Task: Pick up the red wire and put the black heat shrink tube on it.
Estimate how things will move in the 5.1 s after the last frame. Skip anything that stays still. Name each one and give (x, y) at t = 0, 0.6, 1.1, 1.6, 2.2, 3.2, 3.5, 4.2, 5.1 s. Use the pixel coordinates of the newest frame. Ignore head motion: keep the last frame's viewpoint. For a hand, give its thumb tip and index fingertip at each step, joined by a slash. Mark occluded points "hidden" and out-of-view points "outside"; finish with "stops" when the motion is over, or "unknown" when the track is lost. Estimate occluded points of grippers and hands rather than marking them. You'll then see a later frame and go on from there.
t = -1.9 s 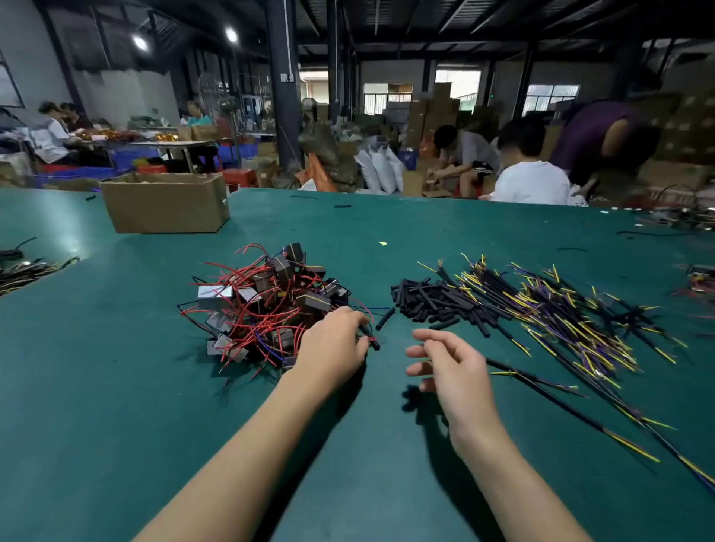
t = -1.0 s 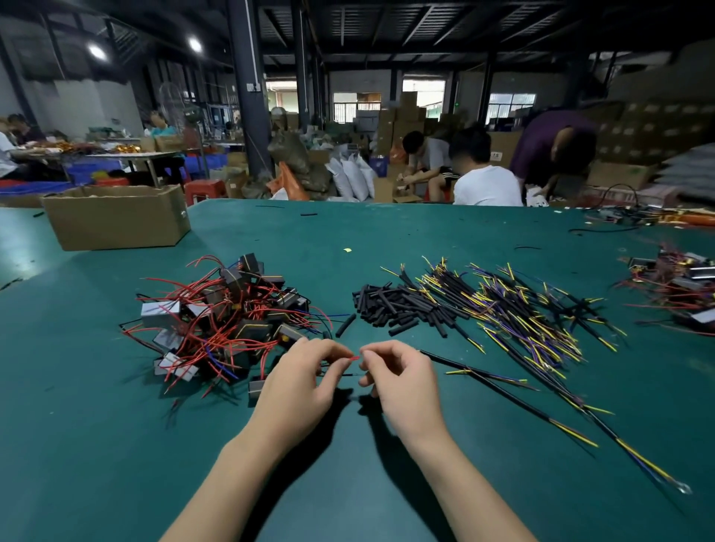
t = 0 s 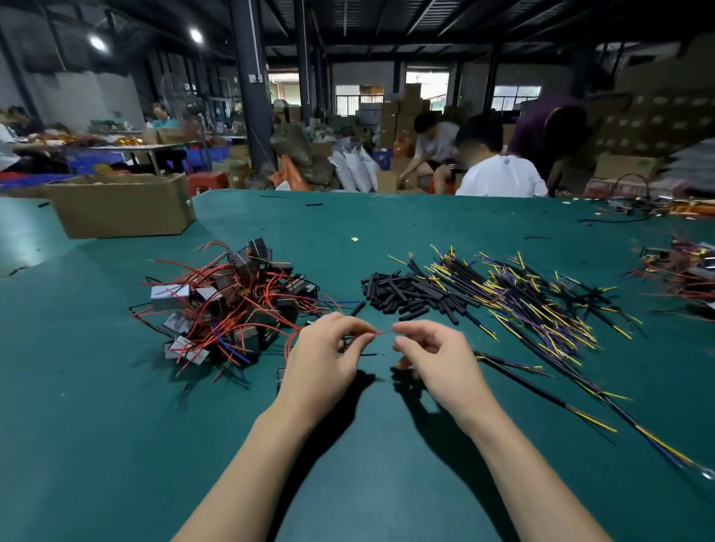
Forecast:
capacitor and switch assembly with red wires: (324, 352) (346, 344) (377, 344) (355, 327) (368, 340) (379, 326) (375, 343) (374, 356) (386, 365)
left hand: (370, 335)/(376, 334) (368, 339)/(380, 335) (391, 369)/(380, 331) (347, 330)/(352, 309) (376, 336)/(366, 302) (338, 282)/(335, 315) (347, 308)/(336, 307) (331, 324)/(348, 306) (389, 339)/(399, 330)
right hand: (396, 338)/(389, 329) (381, 341)/(376, 337) (435, 312)/(434, 315) (403, 333)/(398, 336) (394, 273)/(392, 285) (449, 290)/(453, 313) (440, 298)/(446, 320) (427, 304)/(434, 324) (400, 327)/(405, 326)

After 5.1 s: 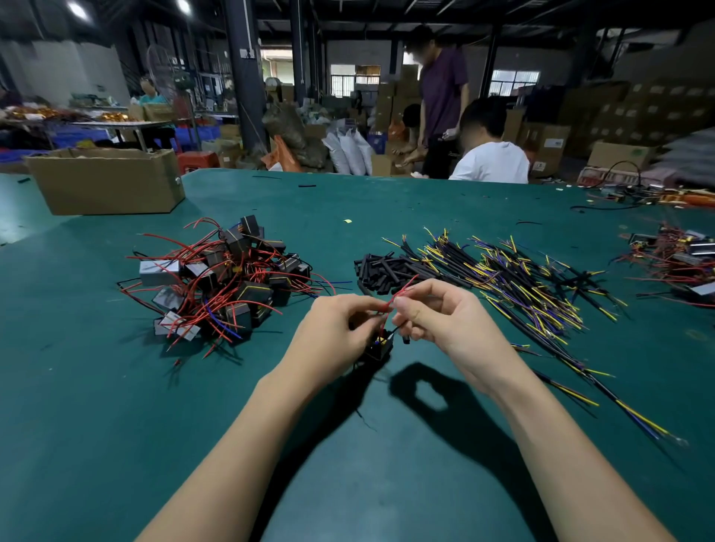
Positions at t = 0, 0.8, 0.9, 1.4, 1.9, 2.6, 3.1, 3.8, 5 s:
capacitor and switch assembly with red wires: (378, 341) (349, 304) (365, 306) (359, 308) (358, 318) (365, 314) (359, 312) (359, 323) (365, 328)
left hand: (381, 316)/(390, 307) (349, 277)/(345, 287) (375, 302)/(367, 309) (370, 304)/(366, 319) (381, 312)/(379, 319) (385, 309)/(392, 323) (375, 311)/(381, 325) (384, 317)/(388, 321) (389, 324)/(397, 328)
right hand: (392, 304)/(396, 303) (380, 328)/(375, 336) (381, 322)/(374, 329) (398, 317)/(396, 320) (395, 320)/(395, 332) (391, 314)/(393, 321) (400, 309)/(399, 307) (391, 325)/(395, 329) (399, 331)/(402, 337)

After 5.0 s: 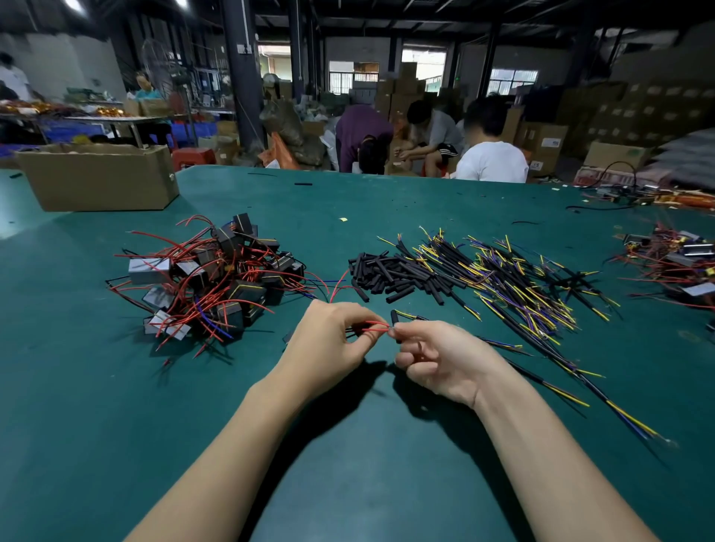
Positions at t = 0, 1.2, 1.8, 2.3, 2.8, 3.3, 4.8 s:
capacitor and switch assembly with red wires: (357, 329) (342, 323) (353, 325) (348, 327) (342, 324) (340, 323) (328, 333)
black heat shrink tube: hidden hidden (428, 318) (428, 320) (423, 320) (429, 305) (397, 316)
left hand: (381, 325)/(389, 328) (389, 314)/(392, 303) (387, 320)/(395, 318) (381, 318)/(387, 317) (378, 312)/(381, 314) (379, 310)/(380, 313) (387, 338)/(390, 285)
right hand: (391, 331)/(394, 337) (397, 286)/(395, 301) (394, 315)/(399, 327) (392, 313)/(401, 330) (448, 286)/(407, 310) (420, 296)/(421, 297) (385, 312)/(384, 314)

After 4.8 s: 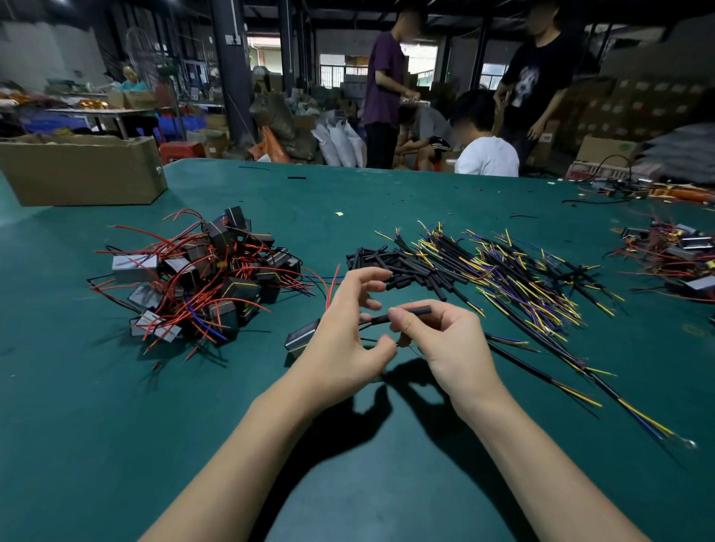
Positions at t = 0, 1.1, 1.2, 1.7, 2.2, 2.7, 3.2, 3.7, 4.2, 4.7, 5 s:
capacitor and switch assembly with red wires: (330, 333) (358, 341) (359, 341) (353, 340) (358, 337) (360, 338) (365, 331) (352, 316) (347, 316) (328, 311) (314, 310)
black heat shrink tube: (402, 314) (394, 314) (397, 313) (389, 321) (382, 327) hidden hidden hidden hidden hidden hidden
black heat shrink tube: hidden hidden hidden hidden hidden hidden hidden hidden hidden (431, 288) (409, 311)
left hand: (392, 338)/(395, 282) (386, 325)/(381, 330) (387, 326)/(381, 330) (380, 328)/(383, 301) (395, 327)/(391, 328) (386, 330)/(391, 332) (385, 325)/(380, 328) (367, 301)/(362, 306) (361, 298)/(357, 300) (339, 281)/(337, 287) (318, 272)/(319, 279)
right hand: (389, 310)/(388, 312) (403, 304)/(395, 303) (414, 298)/(404, 299) (409, 302)/(402, 307) (400, 310)/(396, 319) (392, 320)/(397, 336) (449, 271)/(446, 298) (474, 281)/(465, 287) (427, 284)/(436, 289) (424, 299)/(429, 278) (379, 314)/(391, 326)

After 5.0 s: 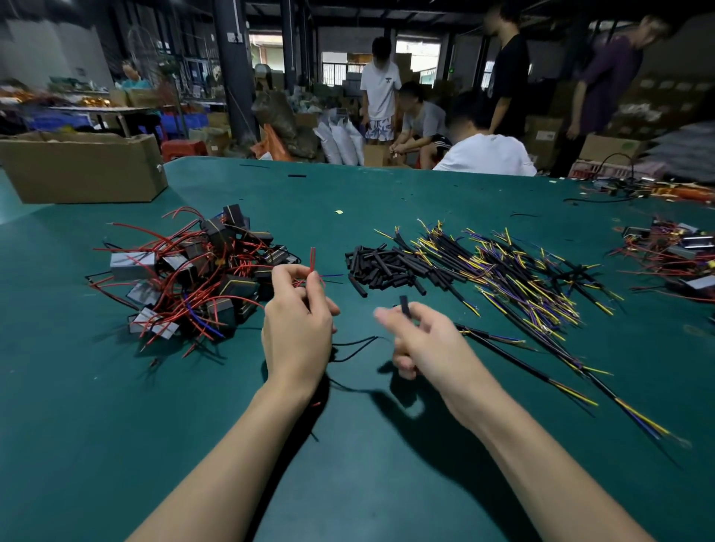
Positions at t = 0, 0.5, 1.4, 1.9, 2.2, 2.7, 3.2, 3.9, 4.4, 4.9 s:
capacitor and switch assembly with red wires: (311, 307) (358, 313) (349, 324) (349, 319) (348, 319) (348, 320) (352, 321) (352, 321) (357, 326) (339, 335)
black heat shrink tube: (406, 310) (410, 321) (416, 320) (443, 316) (440, 305) (437, 305) (426, 309) (428, 307) (408, 313) (416, 312)
left hand: (314, 270)/(316, 277) (378, 302)/(369, 302) (376, 326)/(381, 329) (378, 312)/(377, 321) (378, 306)/(375, 316) (378, 306)/(377, 316) (383, 313)/(382, 319) (383, 309)/(382, 318) (394, 329)/(368, 312) (366, 339)/(364, 335)
right hand: (375, 313)/(387, 324) (373, 319)/(379, 336) (385, 321)/(398, 335) (434, 283)/(416, 308) (434, 287)/(418, 301) (433, 290)/(422, 300) (423, 294)/(412, 304) (426, 291)/(413, 300) (394, 307)/(390, 318) (401, 307)/(398, 315)

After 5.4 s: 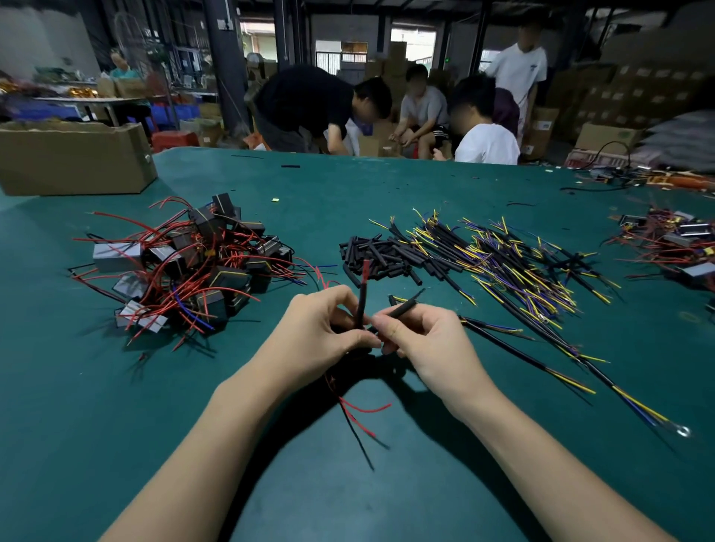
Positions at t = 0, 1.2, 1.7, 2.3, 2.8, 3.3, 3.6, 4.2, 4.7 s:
capacitor and switch assembly with red wires: (349, 333) (344, 322) (352, 323) (352, 319) (347, 315) (346, 315) (342, 308) stops
black heat shrink tube: (361, 304) (348, 307) (356, 318) (350, 317) (346, 312) (346, 313) (342, 305) stops
black sleeved cable with yellow and purple wires: hidden hidden hidden hidden hidden hidden hidden (477, 244) (476, 223)
left hand: (378, 342)/(361, 326) (370, 323)/(369, 328) (376, 323)/(375, 323) (380, 316)/(379, 319) (372, 311)/(373, 315) (378, 312)/(379, 313) (369, 302)/(365, 308) (373, 305)/(370, 309) (364, 306)/(365, 307)
right hand: (371, 318)/(372, 323) (394, 302)/(394, 308) (388, 313)/(390, 326) (388, 314)/(386, 321) (392, 314)/(393, 330) (382, 323)/(389, 323) (379, 284)/(383, 285) (486, 253)/(488, 249) (509, 233)/(502, 236)

